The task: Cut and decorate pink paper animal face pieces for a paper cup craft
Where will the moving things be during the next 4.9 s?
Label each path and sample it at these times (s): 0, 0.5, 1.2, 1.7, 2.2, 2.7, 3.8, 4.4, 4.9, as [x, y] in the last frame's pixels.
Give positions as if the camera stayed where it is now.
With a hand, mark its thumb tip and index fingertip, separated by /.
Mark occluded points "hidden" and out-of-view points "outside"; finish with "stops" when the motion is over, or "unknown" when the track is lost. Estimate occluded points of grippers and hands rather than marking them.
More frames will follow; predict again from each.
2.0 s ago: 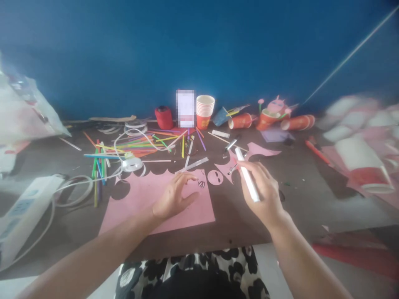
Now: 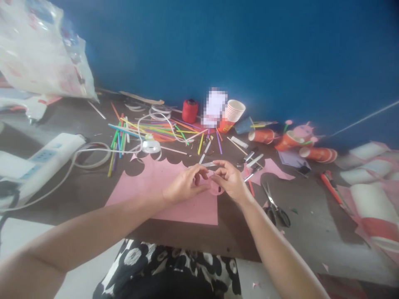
round pink paper face cutout: [213, 184] [206, 170] [195, 177] [199, 178] [202, 178] [203, 188] [207, 191] stops
left hand: [210, 187]/[208, 175] [203, 169]/[201, 165] [198, 180]/[201, 171] [204, 180]/[206, 173] [203, 182]/[204, 167] [205, 190]/[208, 175] [203, 183]/[204, 180] [202, 182]/[206, 178] [204, 183]/[204, 183]
right hand: [212, 176]/[213, 163] [212, 172]/[212, 170] [206, 175]/[208, 178] [212, 177]/[212, 181] [217, 176]/[214, 176] [216, 185]/[211, 181] [219, 181]/[216, 182] [219, 183]/[219, 186] [220, 184]/[220, 187]

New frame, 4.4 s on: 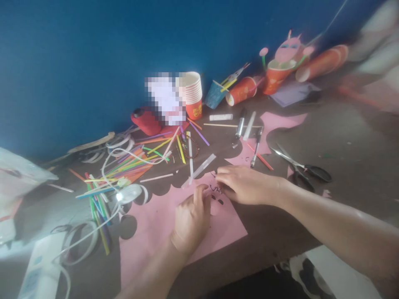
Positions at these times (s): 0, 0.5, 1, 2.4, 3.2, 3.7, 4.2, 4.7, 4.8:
round pink paper face cutout: [216, 203] [218, 205] [220, 201] [218, 201] [216, 196] [212, 194] stops
left hand: [206, 197]/[206, 190] [207, 198]/[208, 197] [220, 219]/[225, 205] [220, 218]/[223, 207] [220, 220]/[222, 203] [221, 221]/[218, 195] [221, 222]/[218, 196] [221, 224]/[219, 196] [221, 224]/[220, 200]
right hand: [223, 187]/[225, 192] [225, 188]/[227, 193] [227, 189]/[228, 194] [224, 183]/[219, 193] [225, 186]/[222, 189] [221, 185]/[213, 186] stops

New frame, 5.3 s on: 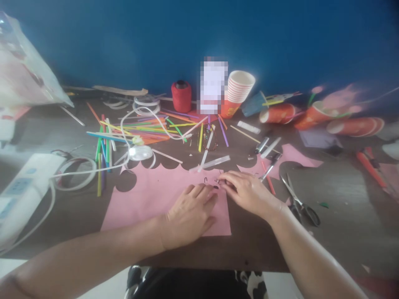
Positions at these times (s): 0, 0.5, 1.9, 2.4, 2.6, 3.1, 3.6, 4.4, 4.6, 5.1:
left hand: [214, 217]/[218, 196] [215, 219]/[221, 196] [207, 193]/[207, 183] [188, 178]/[184, 172] [187, 173]/[184, 169] [199, 176]/[197, 171] [201, 178]/[198, 172] [184, 160]/[179, 158] [200, 153]/[194, 153] [208, 158]/[206, 159]
right hand: [225, 184]/[218, 181] [218, 183]/[205, 180] [233, 173]/[223, 170] [295, 161]/[283, 152] [288, 203]/[276, 195] [225, 227]/[216, 215] [223, 223]/[217, 211] [277, 154]/[272, 151] [259, 133]/[258, 125] [251, 127]/[248, 122]

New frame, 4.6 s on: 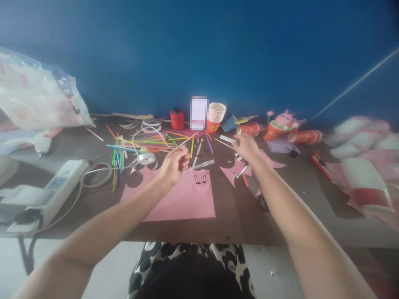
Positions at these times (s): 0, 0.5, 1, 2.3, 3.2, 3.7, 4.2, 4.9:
round pink paper face cutout: [201, 184] [201, 184] [201, 184] [201, 184] [207, 178] [204, 177] [204, 180] [203, 172]
white glue stick: [228, 140] [225, 135] [198, 163] [207, 164] [211, 163] [211, 164] [210, 164] [212, 159]
left hand: [188, 153]/[184, 154] [194, 159]/[193, 160] [200, 166]/[199, 158] [191, 167]/[199, 159] [199, 178]/[203, 179] [196, 176]/[202, 177] [196, 173]/[199, 174] [199, 174]/[200, 173]
right hand: [233, 143]/[232, 138] [226, 139]/[225, 136] [202, 169]/[200, 165] [207, 176]/[201, 167] [210, 173]/[206, 164] [209, 173]/[206, 164] [209, 175]/[205, 165] [208, 165]/[208, 156]

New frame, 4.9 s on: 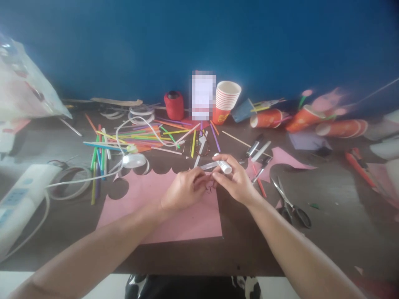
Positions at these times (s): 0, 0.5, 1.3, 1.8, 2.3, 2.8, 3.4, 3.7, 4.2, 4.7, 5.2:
round pink paper face cutout: [209, 180] [207, 192] hidden hidden hidden hidden hidden hidden hidden hidden hidden
white glue stick: [222, 164] [248, 151] [228, 158] [227, 158] [220, 166] [233, 167] [218, 182] [214, 182] [224, 177] [225, 174] [219, 181]
left hand: [204, 183]/[205, 182] [209, 193]/[214, 195] [203, 178]/[206, 176] [203, 177]/[206, 174] [210, 184]/[206, 180] [205, 173]/[205, 176] [204, 170]/[198, 172] [203, 171]/[199, 167] [202, 169]/[197, 166] [204, 171]/[198, 167] [204, 172]/[201, 167]
right hand: [216, 173]/[216, 160] [237, 157]/[240, 145] [228, 170]/[218, 159] [227, 168]/[218, 158] [210, 177]/[214, 161] [229, 172]/[223, 159] [212, 188]/[207, 176] [209, 188]/[204, 176] [216, 181]/[212, 172] [218, 178]/[214, 169] [214, 183]/[210, 174]

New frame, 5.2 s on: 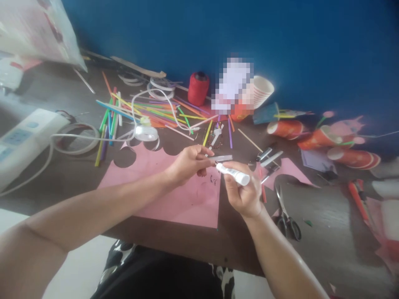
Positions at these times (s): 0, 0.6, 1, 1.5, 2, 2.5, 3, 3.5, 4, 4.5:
white glue stick: [233, 174] [236, 157] [233, 157] [233, 157] [233, 158] [231, 160] [228, 162] [231, 158] [230, 160] [224, 172]
left hand: [216, 162]/[212, 156] [221, 168]/[220, 159] [222, 169]/[220, 161] [222, 164]/[220, 163] [220, 172]/[220, 162] [214, 175]/[214, 169] [211, 174]/[219, 163] [215, 166]/[215, 151] [216, 165]/[214, 150] [203, 149]/[199, 144]
right hand: [226, 174]/[224, 164] [225, 167]/[232, 155] [222, 171]/[230, 157] [222, 170]/[228, 155] [222, 171]/[226, 156] [222, 173]/[222, 158] [223, 175]/[218, 160] [217, 171]/[223, 155] [221, 165]/[220, 165] [219, 180]/[216, 181]

